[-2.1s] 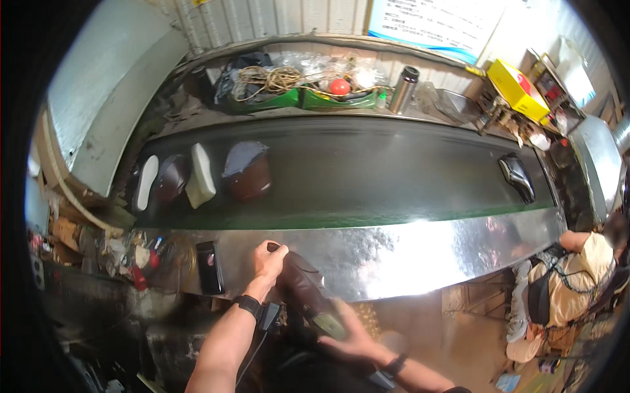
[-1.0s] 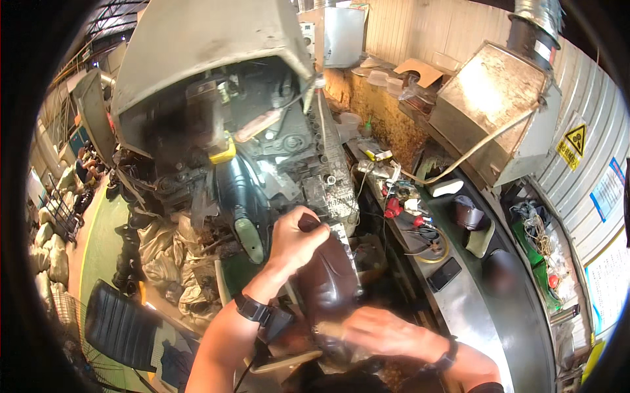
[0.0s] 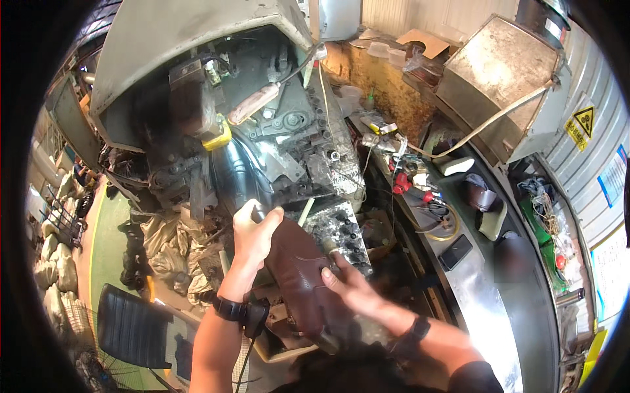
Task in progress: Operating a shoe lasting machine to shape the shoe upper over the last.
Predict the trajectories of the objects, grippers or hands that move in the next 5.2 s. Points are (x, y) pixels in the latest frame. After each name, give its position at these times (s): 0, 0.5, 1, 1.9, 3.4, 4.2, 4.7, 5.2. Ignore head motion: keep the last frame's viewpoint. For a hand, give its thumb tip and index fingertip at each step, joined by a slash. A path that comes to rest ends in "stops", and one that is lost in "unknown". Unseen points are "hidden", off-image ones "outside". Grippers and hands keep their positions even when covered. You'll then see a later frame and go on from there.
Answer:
brown leather shoe on a green last: (303, 278) (314, 262) (259, 229) (243, 208) (248, 213) stops
black leather shoe on a green last: (239, 182) (239, 182) hidden hidden hidden hidden (130, 318) (316, 312)
left hand: (278, 209)/(269, 219) (240, 195)/(208, 196) (247, 263)/(236, 242) (234, 222)/(248, 219) (274, 299)/(262, 298) (281, 306)/(269, 301) (154, 327)/(143, 283) (247, 281)/(293, 221)
right hand: (321, 271)/(335, 247) (341, 260)/(345, 236) (306, 225)/(306, 215) (277, 211)/(289, 202) (362, 232)/(382, 217) (366, 218)/(383, 209) (340, 273)/(339, 253) (399, 299)/(364, 293)

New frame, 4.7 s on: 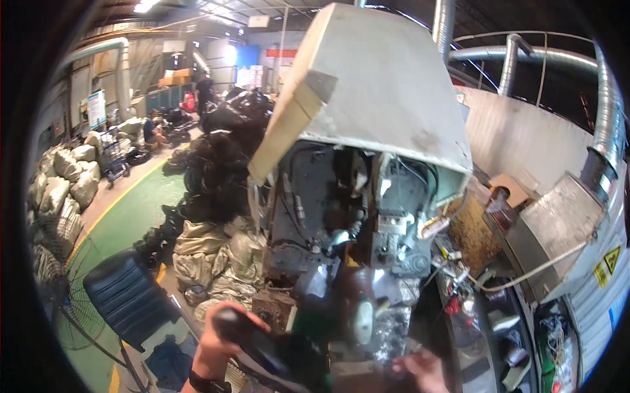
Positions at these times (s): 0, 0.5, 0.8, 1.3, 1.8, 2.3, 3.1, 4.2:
black leather shoe on a green last: (264, 349) (445, 375) outside hidden hidden hidden hidden hidden
pale green shoe last: (512, 371) (512, 371) (512, 371) (512, 371) (512, 371) (507, 381) outside outside
left hand: (241, 353)/(246, 308) (423, 345)/(440, 315) (474, 369)/(478, 350) outside (449, 391)/(454, 382) outside/(499, 382) outside outside
right hand: (408, 360)/(408, 345) (445, 386)/(416, 379) outside unknown

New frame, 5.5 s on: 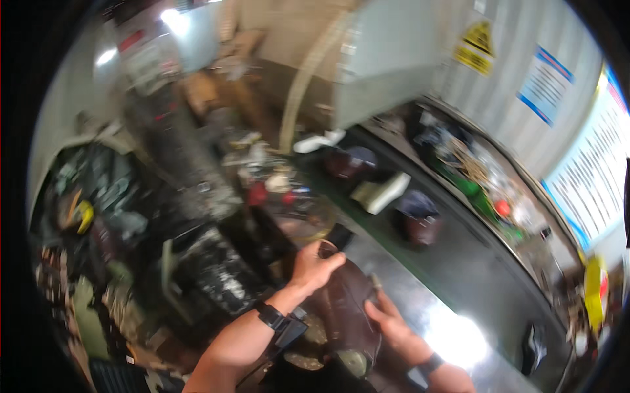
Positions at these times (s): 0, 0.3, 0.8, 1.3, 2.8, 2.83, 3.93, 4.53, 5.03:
brown leather shoe on a green last: (110, 253) (110, 253) (114, 258) hidden hidden hidden hidden hidden (105, 324)
brown leather shoe upper with fleece lining: (348, 305) (237, 306) (142, 297) (125, 270) stops
pale green shoe last: (354, 360) (254, 365) (156, 345) (123, 299) (109, 292) stops
left hand: (342, 256)/(335, 252) (222, 248)/(218, 249) (145, 292)/(122, 273) (118, 282)/(128, 276) (132, 286)/(139, 286) (131, 294)/(137, 294) (207, 329)/(205, 315) (102, 341)/(92, 327) (106, 317)/(101, 288)
right hand: (367, 306)/(377, 283) (265, 291)/(271, 270) (157, 283)/(171, 265) (142, 264)/(154, 252) (159, 250)/(168, 243) (168, 246)/(177, 239) (251, 252)/(260, 241) (169, 347)/(143, 312) (203, 365)/(186, 327)

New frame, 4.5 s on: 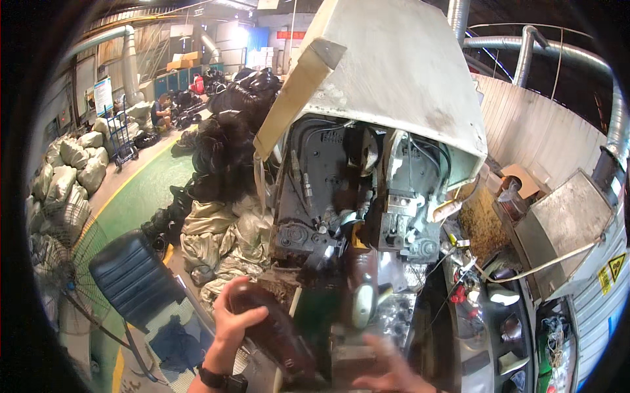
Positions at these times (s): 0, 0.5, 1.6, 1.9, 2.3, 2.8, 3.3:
brown leather shoe on a green last: (273, 329) (410, 353) hidden hidden hidden hidden hidden
brown leather shoe upper with fleece lining: (362, 278) (362, 278) hidden hidden hidden (362, 272) (398, 306)
left hand: (271, 317)/(254, 283) (410, 345)/(411, 310) (438, 392)/(442, 383) (433, 381)/(436, 371) (438, 366)/(442, 357) (374, 299)/(376, 278) (425, 328)/(403, 320)
right hand: (362, 373)/(375, 336) outside/(430, 375) unknown

